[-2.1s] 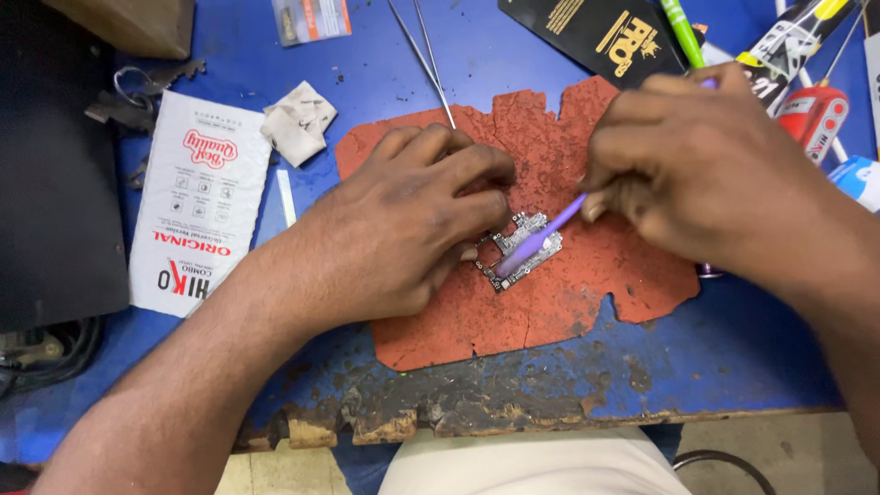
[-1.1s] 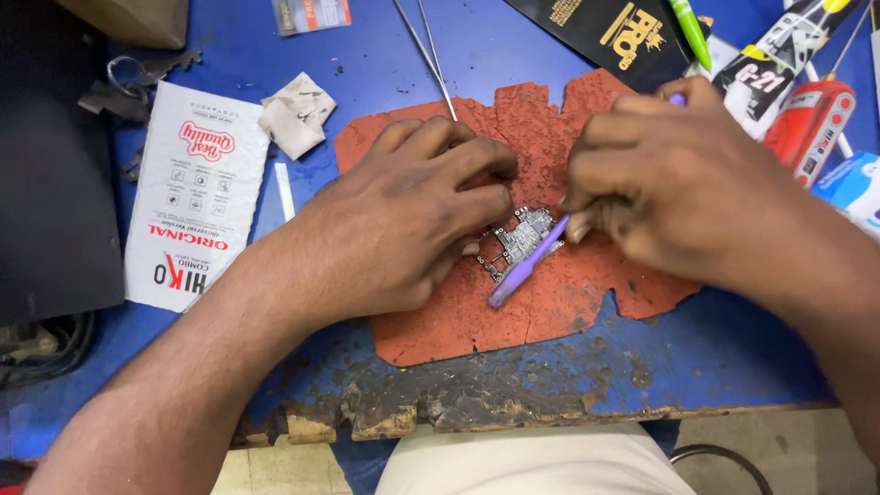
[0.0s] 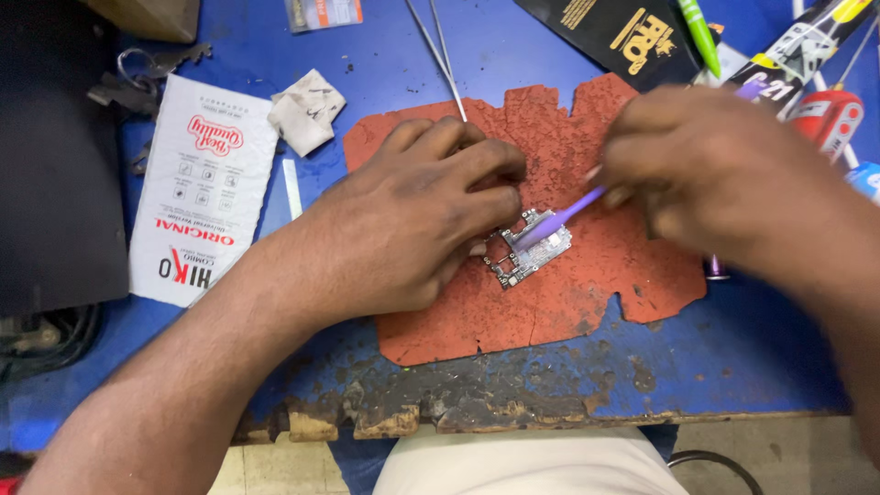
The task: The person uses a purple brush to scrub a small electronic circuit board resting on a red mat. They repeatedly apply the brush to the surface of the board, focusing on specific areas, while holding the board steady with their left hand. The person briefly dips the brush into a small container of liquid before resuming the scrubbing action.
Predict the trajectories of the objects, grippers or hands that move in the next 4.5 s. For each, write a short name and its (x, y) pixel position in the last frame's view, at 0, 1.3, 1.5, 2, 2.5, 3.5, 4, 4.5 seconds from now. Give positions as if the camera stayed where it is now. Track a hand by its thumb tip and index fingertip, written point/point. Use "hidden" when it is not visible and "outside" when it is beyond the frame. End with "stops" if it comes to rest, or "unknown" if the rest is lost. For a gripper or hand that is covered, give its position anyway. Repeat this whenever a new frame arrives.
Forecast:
purple toothbrush: (591, 198) (584, 198) (599, 185) (570, 220) (615, 194) (625, 200) (635, 168) (660, 98)
left hand: (470, 245)/(501, 219) (466, 247)/(501, 220) (472, 246)/(502, 222) (472, 248)/(505, 219) (466, 248)/(503, 219) (471, 249)/(506, 218) (474, 248)/(504, 217) (504, 302)/(498, 207)
right hand: (636, 204)/(609, 194) (636, 207)/(605, 194) (649, 186)/(619, 178) (642, 212)/(602, 201) (658, 202)/(626, 187) (655, 203)/(629, 189) (660, 158)/(657, 144) (662, 107)/(677, 79)

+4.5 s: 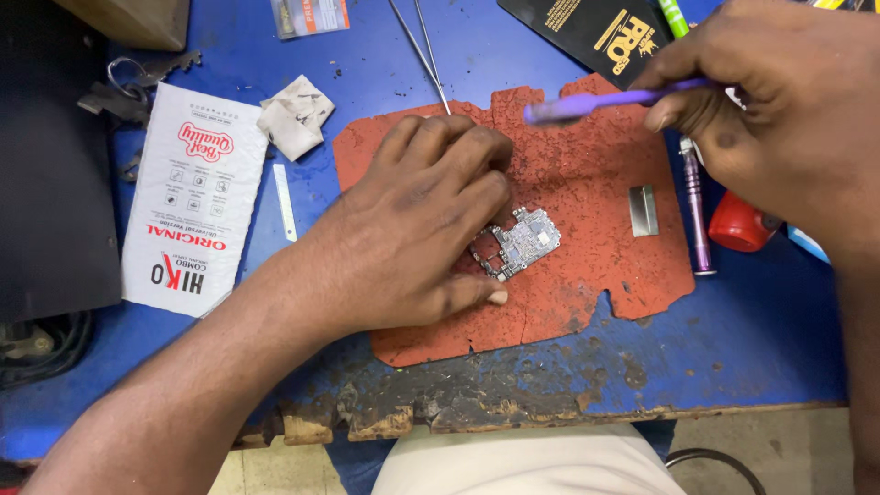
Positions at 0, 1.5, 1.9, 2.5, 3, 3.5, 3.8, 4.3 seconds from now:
purple toothbrush: (643, 96) (563, 207) (542, 235) (550, 229) (582, 200) (543, 249) (546, 255) (567, 234)
small circuit board: (518, 242) (509, 264) stops
left hand: (495, 300)/(487, 206) (449, 255)/(493, 219) (452, 261)/(493, 219) (455, 253)/(498, 218) (451, 262)/(495, 222) stops
right hand: (645, 106)/(659, 77) (601, 208)/(584, 202) (598, 226)/(575, 222) (601, 225)/(576, 221) (617, 204)/(600, 197) (612, 238)/(579, 231) (615, 250)/(580, 233) (615, 238)/(593, 229)

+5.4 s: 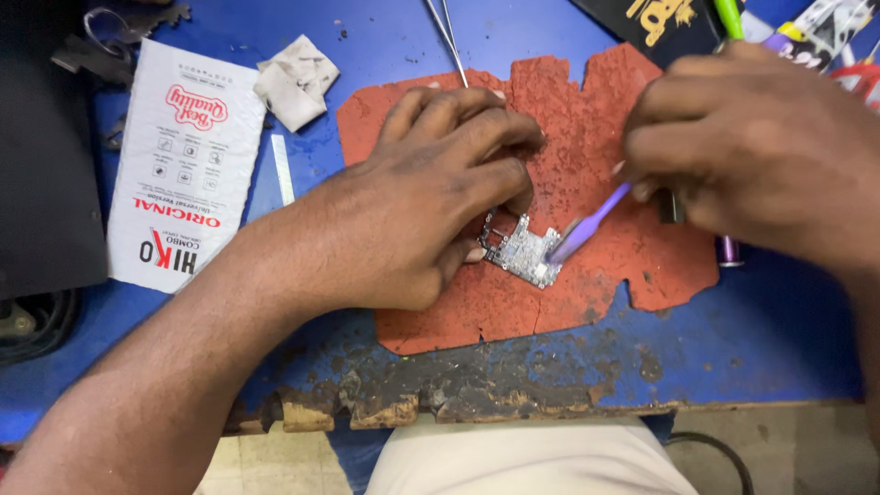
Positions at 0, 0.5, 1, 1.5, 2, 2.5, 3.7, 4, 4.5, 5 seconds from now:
purple toothbrush: (619, 194) (564, 235) (578, 204) (577, 200) (556, 219) (590, 196) (576, 220) (573, 229) (585, 224) (620, 192)
right hand: (664, 208)/(629, 187) (641, 228)/(605, 213) (631, 211)/(602, 197) (626, 200)/(610, 194) (615, 215)/(585, 207) (638, 200)/(610, 187) (644, 216)/(608, 204) (646, 228)/(610, 209) (641, 232)/(617, 218) (654, 206)/(626, 186)

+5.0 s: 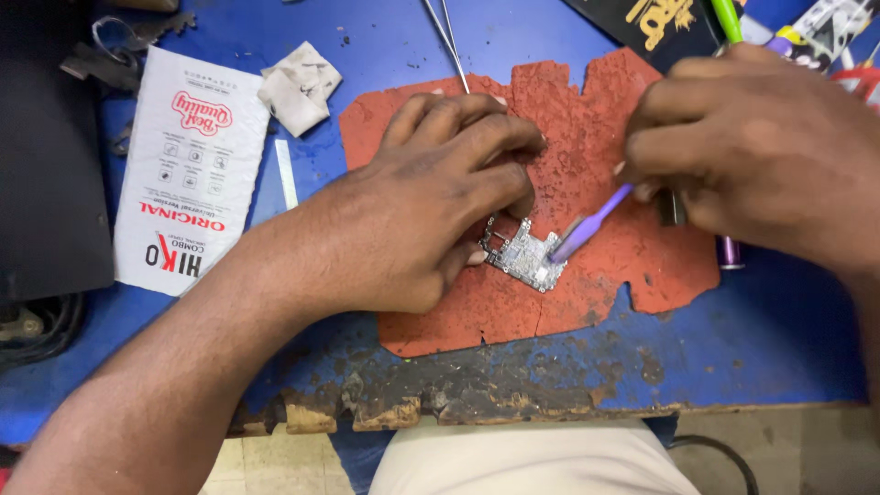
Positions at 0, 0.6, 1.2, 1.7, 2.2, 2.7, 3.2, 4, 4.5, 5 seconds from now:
purple toothbrush: (620, 195) (589, 202) (575, 203) (556, 224) (589, 199) (556, 240) (609, 195) (640, 142) (554, 174) (177, 153)
left hand: (461, 239)/(509, 212) (459, 244)/(510, 208) (462, 241)/(515, 208) (460, 243)/(517, 206) (457, 243)/(511, 214) (457, 247)/(515, 203) (465, 242)/(513, 211) (482, 267)/(522, 202) (559, 196)/(573, 161) outside
right hand: (655, 209)/(627, 189) (640, 206)/(617, 196) (622, 202)/(603, 190) (617, 227)/(589, 215) (638, 204)/(610, 193) (627, 237)/(592, 216) (659, 207)/(627, 191) (639, 148)/(649, 128) (582, 205)/(608, 158) (571, 199)/(579, 160)

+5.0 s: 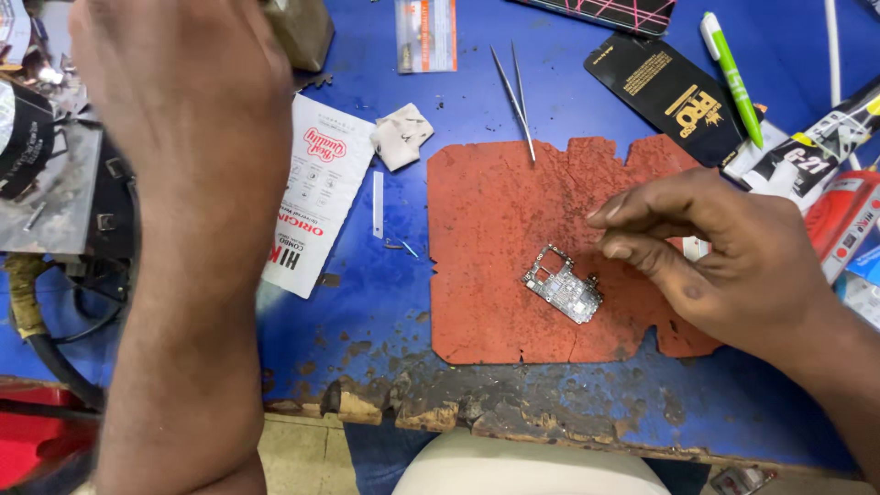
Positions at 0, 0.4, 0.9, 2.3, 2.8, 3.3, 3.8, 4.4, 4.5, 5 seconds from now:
purple toothbrush: (328, 170) (119, 133) (112, 122) (79, 118) (529, 187) (492, 230) (488, 234) (493, 243) (483, 230) (494, 244)
left hand: outside (206, 29)/(216, 16) (194, 19)/(206, 13) (179, 18)/(194, 22) (475, 190)/(507, 177) (514, 267)/(530, 254) (510, 273)/(533, 261) (514, 282)/(533, 269) (510, 280)/(528, 267) (519, 280)/(541, 270)
right hand: (616, 246)/(626, 214) (615, 253)/(622, 232) (628, 247)/(635, 230) (627, 246)/(634, 228) (675, 188)/(693, 173) (663, 189)/(685, 184) (657, 196)/(671, 187) (651, 198)/(661, 191) (651, 201)/(659, 192) (652, 200)/(653, 193)

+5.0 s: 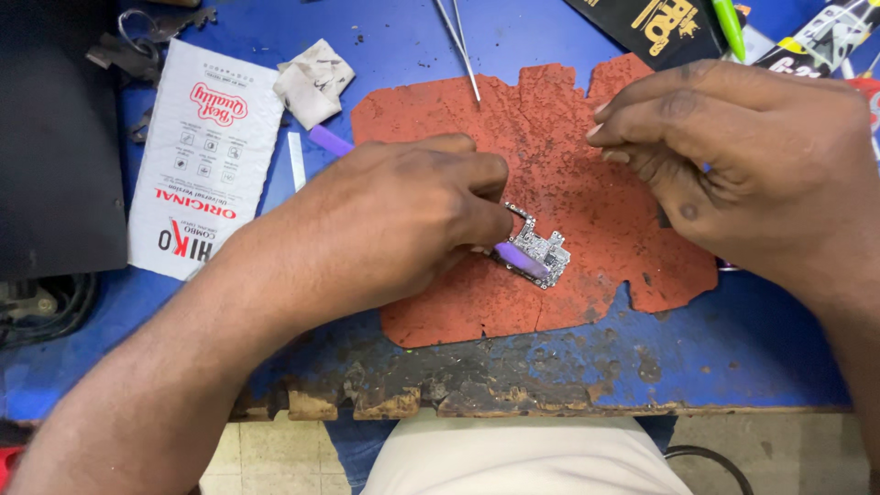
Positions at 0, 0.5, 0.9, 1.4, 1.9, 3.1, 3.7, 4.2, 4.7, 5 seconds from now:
purple toothbrush: (433, 206) (406, 198) (425, 210) (438, 213) (423, 195) (452, 198) (455, 207) (448, 207) (442, 209) (438, 201)
left hand: (466, 246)/(490, 231) (444, 247)/(459, 231) (453, 247)/(471, 235) (465, 246)/(498, 236) (466, 239)/(497, 229) (486, 232)/(515, 222) (481, 239)/(510, 231) (474, 238)/(499, 232) (456, 234)/(494, 225) (454, 225)/(491, 219)

